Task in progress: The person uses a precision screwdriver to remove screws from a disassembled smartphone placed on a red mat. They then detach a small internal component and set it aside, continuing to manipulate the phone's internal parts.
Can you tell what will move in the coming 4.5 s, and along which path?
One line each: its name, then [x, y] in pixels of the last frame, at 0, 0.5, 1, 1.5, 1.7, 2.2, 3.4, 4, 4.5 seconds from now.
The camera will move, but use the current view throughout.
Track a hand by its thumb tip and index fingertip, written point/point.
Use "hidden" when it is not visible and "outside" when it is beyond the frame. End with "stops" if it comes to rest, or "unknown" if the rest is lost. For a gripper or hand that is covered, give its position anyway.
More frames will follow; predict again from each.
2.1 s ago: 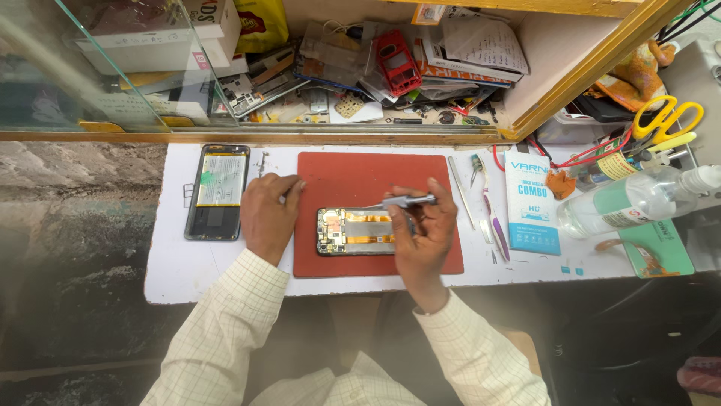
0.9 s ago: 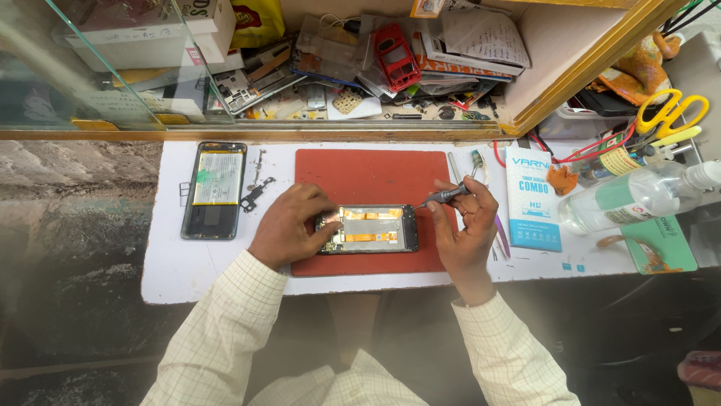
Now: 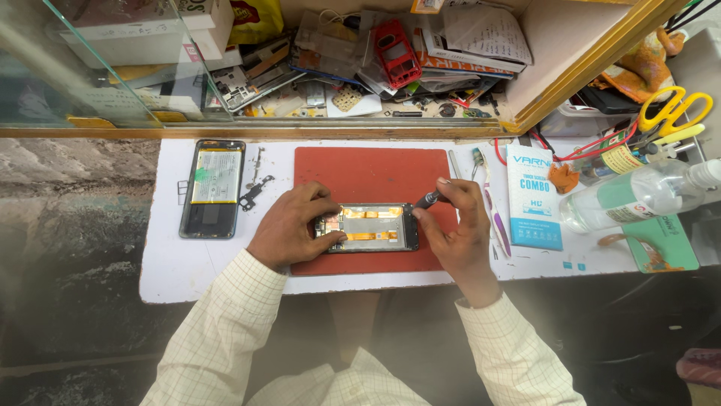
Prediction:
right hand: [418, 212]/[441, 184] [418, 211]/[431, 182] [416, 206]/[426, 178] [422, 209]/[427, 180] [409, 205]/[432, 176] [431, 206]/[451, 180] [423, 208]/[420, 195] [408, 198]/[423, 192] [414, 200]/[428, 195]

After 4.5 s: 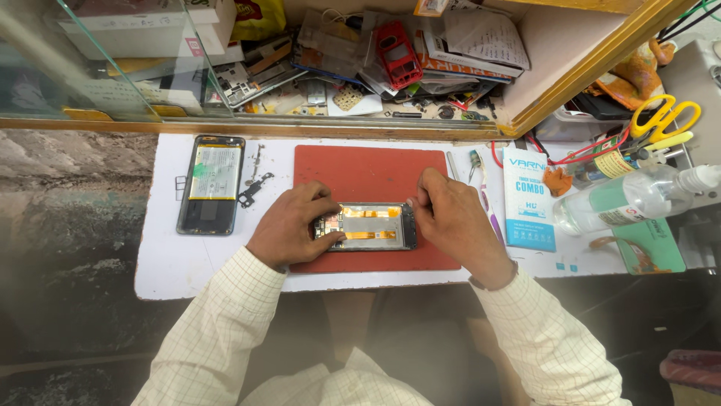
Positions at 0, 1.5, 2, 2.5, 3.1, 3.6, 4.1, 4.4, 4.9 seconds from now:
left hand: [339, 239]/[336, 212] [340, 239]/[336, 212] [339, 239]/[335, 212] [339, 238]/[335, 210] [340, 238]/[334, 211] [340, 237]/[335, 211] [300, 179]/[300, 169] [280, 175]/[284, 163] [287, 176]/[286, 164]
right hand: [414, 200]/[428, 195] [411, 200]/[425, 188] [415, 209]/[429, 195] [420, 207]/[428, 187] [411, 209]/[438, 185] [412, 207]/[440, 179] stops

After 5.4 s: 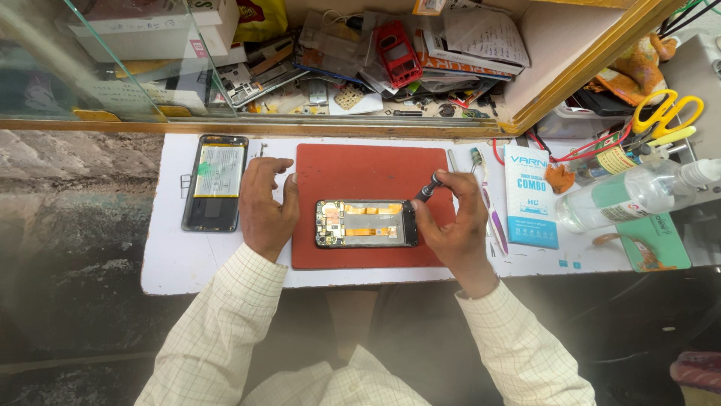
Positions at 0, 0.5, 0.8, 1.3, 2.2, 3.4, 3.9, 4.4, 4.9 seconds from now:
grey precision screwdriver: [428, 191] [427, 191] [431, 191] [426, 193] [436, 188] [389, 184] [428, 189] [465, 196] [461, 200]
left hand: [291, 176]/[289, 164] [291, 177]/[289, 165] [292, 178]/[290, 166] [292, 177]/[290, 165] [316, 190]/[310, 177] [312, 181]/[308, 178] [300, 183]/[292, 167] [293, 177]/[289, 180] [298, 189]/[303, 182]
right hand: [420, 201]/[440, 176] [423, 199]/[440, 172] [420, 198]/[441, 172] [422, 203]/[439, 172] [432, 196]/[462, 172] [385, 191]/[418, 167] [424, 196]/[460, 176] [459, 202]/[500, 185] [457, 207]/[496, 189]

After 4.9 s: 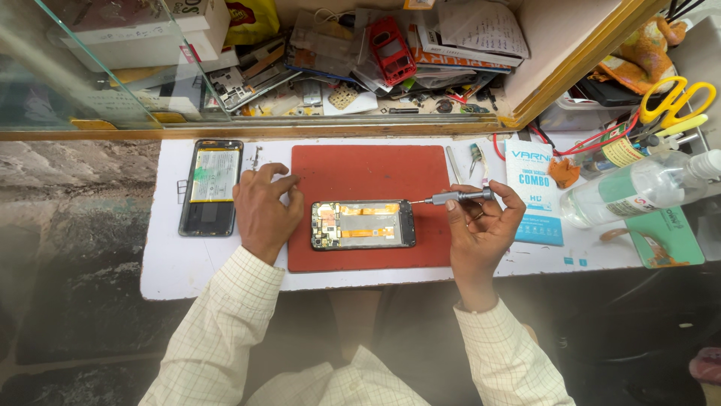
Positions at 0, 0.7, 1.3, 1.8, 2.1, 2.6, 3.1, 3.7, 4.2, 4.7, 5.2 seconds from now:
grey precision screwdriver: [455, 196] [437, 186] [428, 186] [418, 178] [421, 182] [421, 178] [423, 182] [414, 175] [417, 184] stops
left hand: [293, 190]/[297, 182] [296, 186]/[298, 182] [299, 186]/[302, 184] [334, 230]/[327, 212] [336, 233]/[330, 214] [335, 234]/[328, 214] [338, 255]/[326, 218] stops
right hand: [451, 203]/[490, 184] [431, 193]/[457, 169] [426, 193]/[444, 169] [416, 191]/[422, 151] [408, 182]/[421, 171] [407, 178]/[414, 169] [419, 187]/[423, 180] [397, 173]/[406, 170] [415, 186]/[419, 172] [419, 190]/[427, 179] [406, 181]/[413, 169]

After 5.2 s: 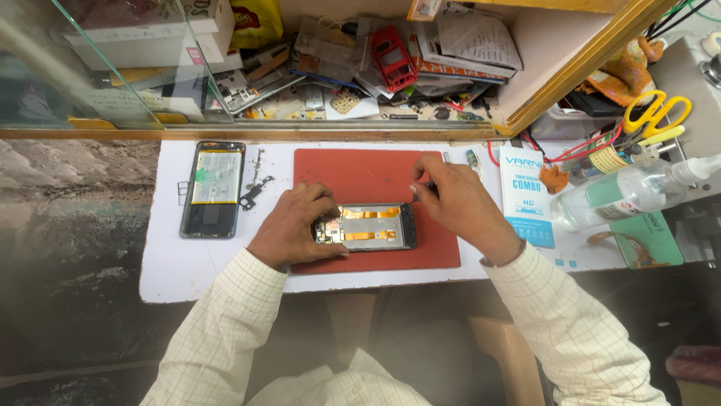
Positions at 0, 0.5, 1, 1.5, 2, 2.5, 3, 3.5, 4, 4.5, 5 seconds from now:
grey precision screwdriver: [426, 186] [426, 185] [423, 193] [428, 185] [426, 189] [429, 192] [428, 188] [429, 188] [430, 189] [406, 179] [373, 181]
left hand: [342, 255]/[332, 219] [342, 256]/[332, 219] [342, 259]/[332, 220] [343, 250]/[334, 218] [344, 250]/[334, 218] [343, 251]/[334, 219] [343, 251]/[333, 218] [343, 250]/[334, 220] [341, 228]/[327, 211] [330, 208]/[322, 192] [320, 194]/[314, 190]
right hand: [413, 186]/[419, 175] [416, 182]/[425, 172] [424, 199]/[414, 182] [417, 191]/[442, 169] [427, 198]/[442, 175] [418, 200]/[444, 181] [415, 200]/[441, 171] [418, 196]/[439, 174] [422, 198]/[442, 173] [397, 189]/[432, 166] [365, 191]/[399, 168]

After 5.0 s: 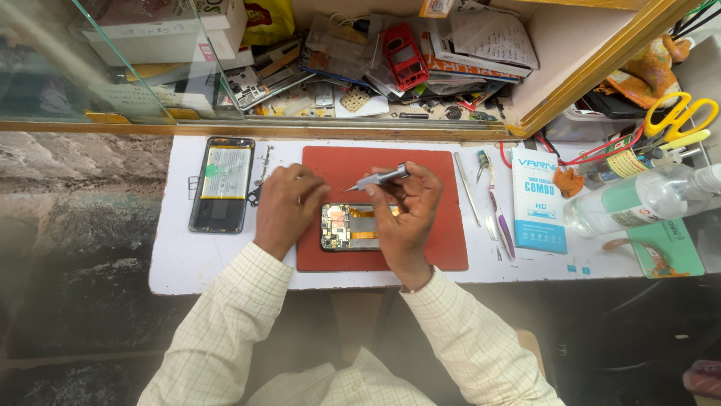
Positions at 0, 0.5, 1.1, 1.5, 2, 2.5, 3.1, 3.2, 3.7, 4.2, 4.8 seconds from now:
grey precision screwdriver: [380, 178] [449, 190] [441, 189] [436, 189] [436, 189] [436, 189] [423, 182] [416, 184] [419, 186] [423, 178] [423, 181]
left hand: [327, 190]/[321, 186] [307, 172]/[306, 163] [347, 248]/[344, 209] stops
right hand: [371, 188]/[406, 165] [440, 197]/[480, 179] [433, 198]/[464, 176] [428, 198]/[453, 177] [430, 198]/[455, 176] [428, 198]/[453, 175] [401, 190]/[423, 182] [400, 188]/[412, 178] [417, 198]/[428, 185] [410, 185]/[421, 170] [409, 185]/[414, 171]

